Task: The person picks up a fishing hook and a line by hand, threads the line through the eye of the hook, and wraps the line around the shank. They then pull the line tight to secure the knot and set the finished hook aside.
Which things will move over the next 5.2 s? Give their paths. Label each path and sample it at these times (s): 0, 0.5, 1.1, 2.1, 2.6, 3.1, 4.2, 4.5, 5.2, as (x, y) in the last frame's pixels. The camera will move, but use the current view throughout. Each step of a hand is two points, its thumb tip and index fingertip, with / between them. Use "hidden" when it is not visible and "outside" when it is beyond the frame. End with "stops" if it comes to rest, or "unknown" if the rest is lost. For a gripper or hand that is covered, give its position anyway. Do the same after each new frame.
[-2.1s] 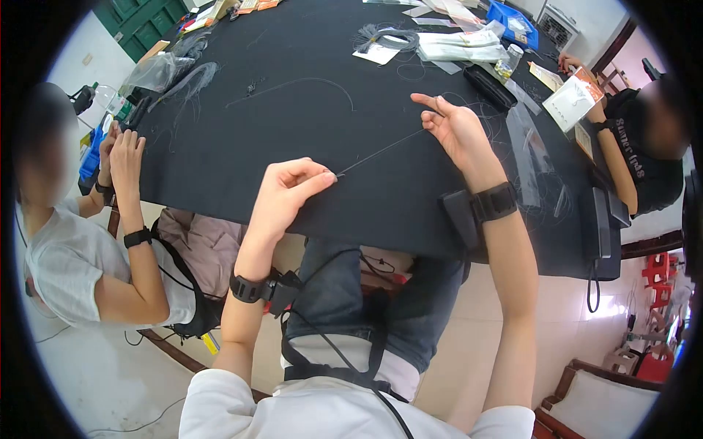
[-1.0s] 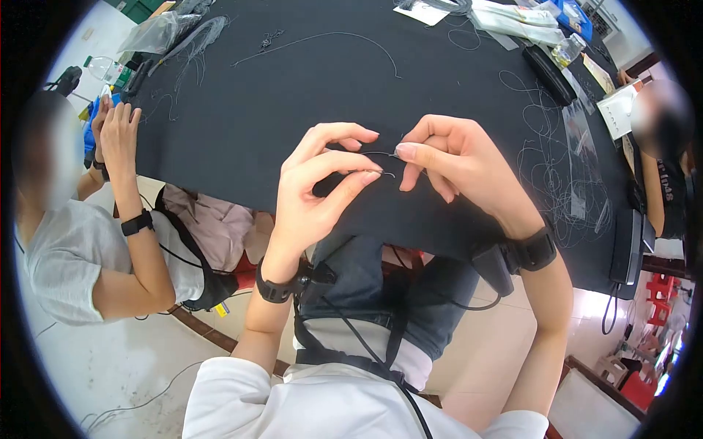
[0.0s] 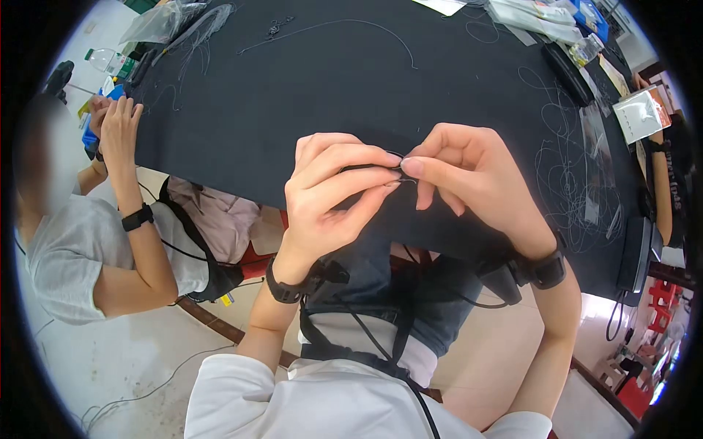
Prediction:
small metal fishing hook: (408, 180) (404, 180) (405, 181) (399, 175) (397, 163) (406, 175) (411, 182) (403, 175) (401, 166)
thin gray fishing line: (397, 157) (396, 156) (398, 163) (393, 159) (396, 170) (405, 172) (406, 172) (397, 164) (400, 164)
left hand: (384, 185)/(389, 176) (382, 184)/(386, 177) (382, 182)/(387, 175) (375, 180)/(382, 171) (376, 168)/(383, 162) (389, 182)/(396, 177) (391, 188)/(396, 180) (386, 181)/(391, 172) (389, 172)/(391, 165)
right hand: (411, 161)/(412, 173) (410, 167)/(408, 175) (409, 166)/(408, 172) (408, 170)/(407, 169) (411, 182)/(413, 183) (422, 173)/(422, 173) (417, 161)/(418, 160) (413, 170)/(415, 168) (416, 172)/(416, 173)

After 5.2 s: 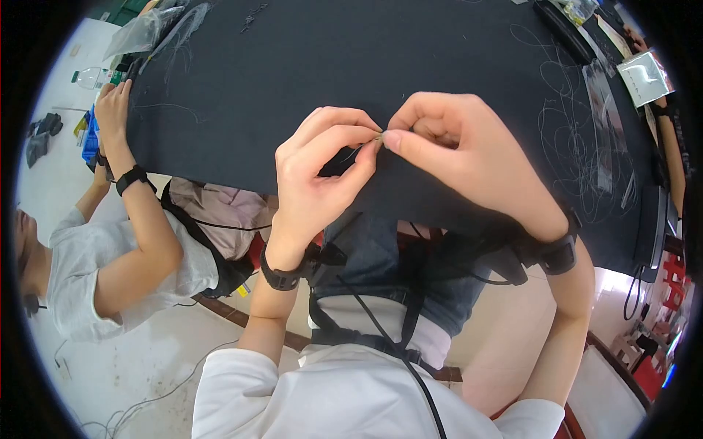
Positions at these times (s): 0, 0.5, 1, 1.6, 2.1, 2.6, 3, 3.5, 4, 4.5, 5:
small metal fishing hook: (382, 136) (401, 154) (383, 143) (382, 131) (393, 141) (403, 152) (403, 155) (375, 124) (390, 138) (404, 153) (383, 140)
thin gray fishing line: (380, 134) (395, 141) (378, 134) (383, 133) (385, 140) (413, 152) (411, 149) (373, 138) (380, 141) (414, 159) (382, 141)
left hand: (371, 144)/(371, 136) (379, 160)/(383, 150) (370, 148)/(372, 140) (365, 138)/(370, 131) (380, 152)/(382, 147) (382, 157)/(385, 148) (381, 158)/(384, 151) (357, 135)/(359, 125) (371, 147)/(375, 140) (377, 158)/(383, 149) (366, 145)/(368, 138)
right hand: (396, 140)/(400, 141) (403, 126)/(401, 129) (388, 142)/(391, 141) (399, 141)/(403, 139) (395, 138)/(390, 143) (402, 130)/(388, 135) (400, 118)/(397, 118) (394, 153)/(400, 152) (395, 149)/(399, 151) (397, 126)/(397, 127) (397, 145)/(405, 145)

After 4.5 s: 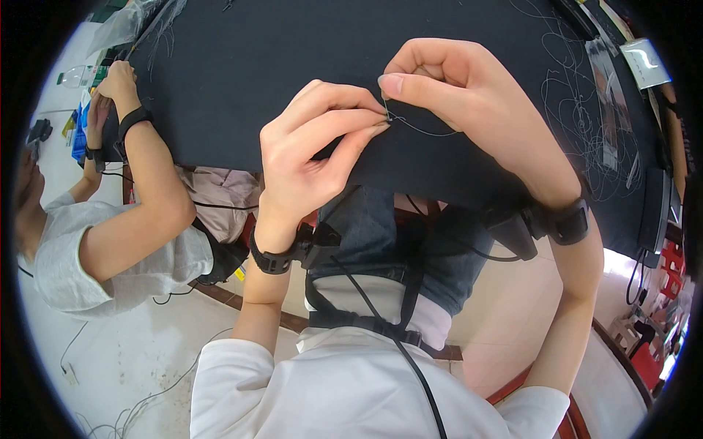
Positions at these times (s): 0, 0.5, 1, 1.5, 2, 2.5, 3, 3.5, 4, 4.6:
small metal fishing hook: (398, 119) (375, 105) (384, 109) (393, 113) (402, 117) (373, 88) (388, 102) (402, 116) (383, 108) hidden
thin gray fishing line: (410, 125) (373, 107) (372, 110) (412, 135) (416, 133) (392, 129) (409, 139) (419, 142) (409, 139) (373, 115)
left hand: (368, 125)/(375, 115) (356, 112)/(358, 103) (359, 112)/(367, 104) (374, 116)/(377, 107) (375, 122)/(380, 117) (351, 103)/(353, 94) (369, 116)/(372, 107) (378, 124)/(380, 118) (365, 116)/(365, 108) (361, 114)/(368, 105)
right hand: (389, 88)/(389, 92) (390, 111)/(399, 112) (388, 119)/(393, 119) (380, 112)/(386, 117) (392, 84)/(401, 90) (385, 111)/(397, 113) (385, 112)/(381, 115) (394, 86)/(398, 102) (381, 95)/(384, 98) (386, 124)/(388, 125)

